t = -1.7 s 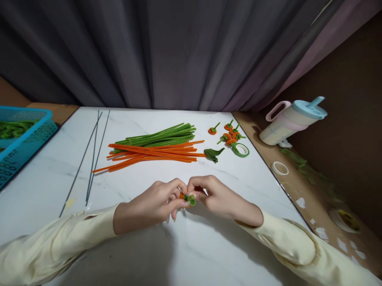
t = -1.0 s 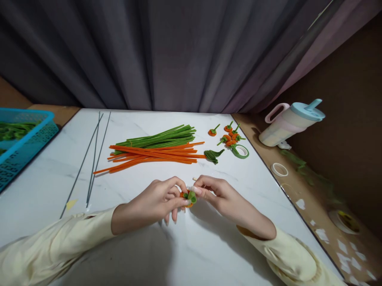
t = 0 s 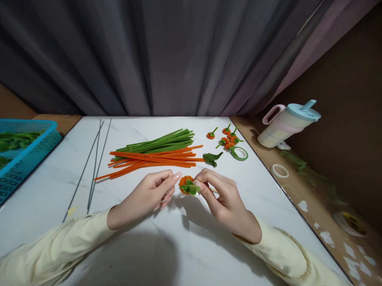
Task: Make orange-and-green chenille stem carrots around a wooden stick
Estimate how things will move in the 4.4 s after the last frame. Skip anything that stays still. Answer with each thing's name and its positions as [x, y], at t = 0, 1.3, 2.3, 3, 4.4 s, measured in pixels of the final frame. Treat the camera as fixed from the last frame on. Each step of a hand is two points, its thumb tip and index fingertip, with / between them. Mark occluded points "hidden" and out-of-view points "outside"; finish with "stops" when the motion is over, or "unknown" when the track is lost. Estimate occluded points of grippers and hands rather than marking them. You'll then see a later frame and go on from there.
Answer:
orange-and-green chenille carrot: [188, 187] [193, 198] [195, 199] [196, 202] [190, 193]
left hand: [182, 173]/[170, 193] [193, 192]/[187, 206] [186, 196]/[192, 196] [187, 200]/[186, 212] [180, 200]/[183, 194]
right hand: [198, 183]/[198, 194] [197, 207]/[193, 206] [196, 206]/[195, 205] [202, 207]/[197, 207] [202, 191]/[199, 204]

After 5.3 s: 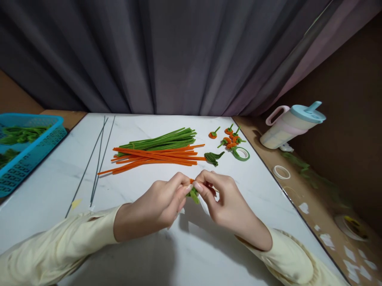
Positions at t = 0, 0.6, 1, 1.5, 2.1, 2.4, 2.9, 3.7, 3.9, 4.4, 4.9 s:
orange-and-green chenille carrot: [193, 191] [192, 184] [192, 189] [187, 188] [178, 183] [177, 182] [180, 189] [181, 193] [181, 195] [179, 197] [179, 189]
left hand: [188, 188]/[188, 198] [194, 178]/[188, 187] [196, 178]/[189, 191] [187, 183]/[181, 192] [172, 190]/[184, 177] [179, 187]/[182, 175] [180, 195]/[184, 186] [183, 199]/[181, 189] [183, 202]/[180, 193] [182, 204]/[182, 198] [182, 188]/[180, 187]
right hand: [196, 183]/[200, 195] [198, 176]/[202, 190] [198, 183]/[200, 193] [202, 182]/[199, 187] [180, 188]/[184, 188] [186, 186]/[184, 188] [186, 188]/[185, 190] [189, 196]/[182, 200] [189, 194]/[183, 197] [190, 198]/[188, 206] [188, 191]/[190, 198]

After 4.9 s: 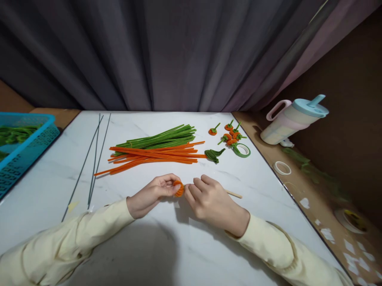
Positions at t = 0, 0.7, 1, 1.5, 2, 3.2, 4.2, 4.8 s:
orange-and-green chenille carrot: [179, 189] [189, 223] [188, 233] [190, 259] [184, 199] [188, 259] [182, 201] [186, 226]
left hand: [183, 188]/[180, 187] [182, 223]/[190, 238] [187, 232]/[206, 240] [189, 249]/[195, 269] [190, 196]/[184, 195] unknown
right hand: [189, 191]/[191, 197] [192, 205]/[198, 228] [203, 234]/[205, 251] [205, 261]/[203, 259] [196, 209]/[189, 202] [205, 276]/[210, 281] [193, 206]/[199, 212] [198, 225]/[210, 254]

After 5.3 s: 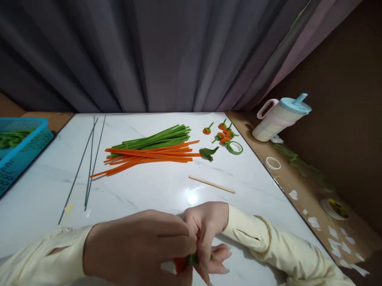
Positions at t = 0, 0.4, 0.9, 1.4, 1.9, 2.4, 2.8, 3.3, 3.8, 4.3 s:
orange-and-green chenille carrot: [189, 259] [180, 213] [177, 183] [166, 167] [170, 164] [168, 165] [167, 179] [167, 182] [165, 187] [168, 196]
wooden stick: [211, 184] [211, 184] [197, 186] hidden hidden hidden hidden hidden hidden hidden
left hand: [191, 255]/[176, 267] [174, 218]/[174, 219] [164, 209]/[178, 196] [151, 194]/[168, 179] [156, 194]/[171, 181] [151, 194]/[169, 181] [151, 178]/[170, 182] [170, 186]/[169, 189] [170, 196]/[170, 191] [173, 209]/[175, 203]
right hand: [202, 268]/[205, 279] [195, 187]/[201, 179] [207, 188]/[203, 191] [171, 166]/[166, 163] [167, 166]/[171, 186] [169, 165]/[174, 189] [175, 170]/[173, 193] [181, 173]/[174, 199] [182, 166]/[174, 159] [191, 190]/[181, 200]

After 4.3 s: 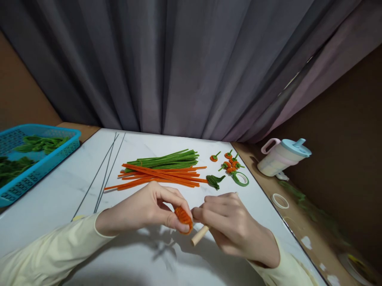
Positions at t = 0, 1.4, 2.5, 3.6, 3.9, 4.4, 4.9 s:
orange-and-green chenille carrot: [184, 219] [185, 207] [186, 214] [189, 228] [190, 234] [195, 214] [185, 215]
wooden stick: [205, 230] [222, 217] [195, 209] [193, 232] [194, 237] [200, 220] [208, 220]
left hand: [190, 233]/[191, 228] [187, 208]/[186, 207] [177, 222]/[192, 224] [183, 242]/[185, 243] [185, 248]/[184, 252] [184, 232]/[195, 193] [187, 225]/[189, 211]
right hand: [205, 217]/[194, 226] [201, 207]/[201, 199] [197, 210]/[194, 214] [192, 240]/[199, 245] [193, 244]/[200, 250] [201, 225]/[205, 228] [206, 223]/[208, 218]

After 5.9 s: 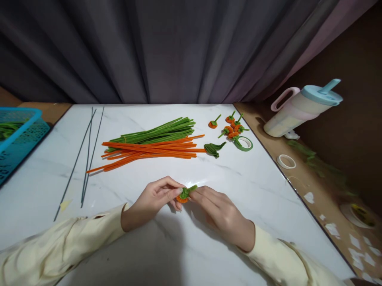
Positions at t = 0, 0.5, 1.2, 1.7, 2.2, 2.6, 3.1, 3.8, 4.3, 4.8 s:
orange-and-green chenille carrot: [184, 195] [183, 195] [184, 195] [184, 197] [184, 202] [181, 203] [184, 203] [184, 203] [183, 201] [183, 193]
left hand: [183, 190]/[183, 191] [183, 189]/[183, 196] [179, 195]/[180, 198] [170, 205]/[172, 206] [178, 210]/[182, 199] [182, 205]/[184, 201] [179, 204]/[184, 204] [180, 205]/[184, 203] [184, 193]/[190, 195] [184, 197]/[189, 189]
right hand: [201, 202]/[187, 197] [198, 207]/[187, 196] [192, 204]/[186, 200] [193, 205]/[186, 202] [195, 213]/[188, 207] [190, 204]/[185, 201] [188, 203]/[184, 201] [192, 201]/[185, 203] [199, 201]/[185, 201] [195, 191]/[194, 196]

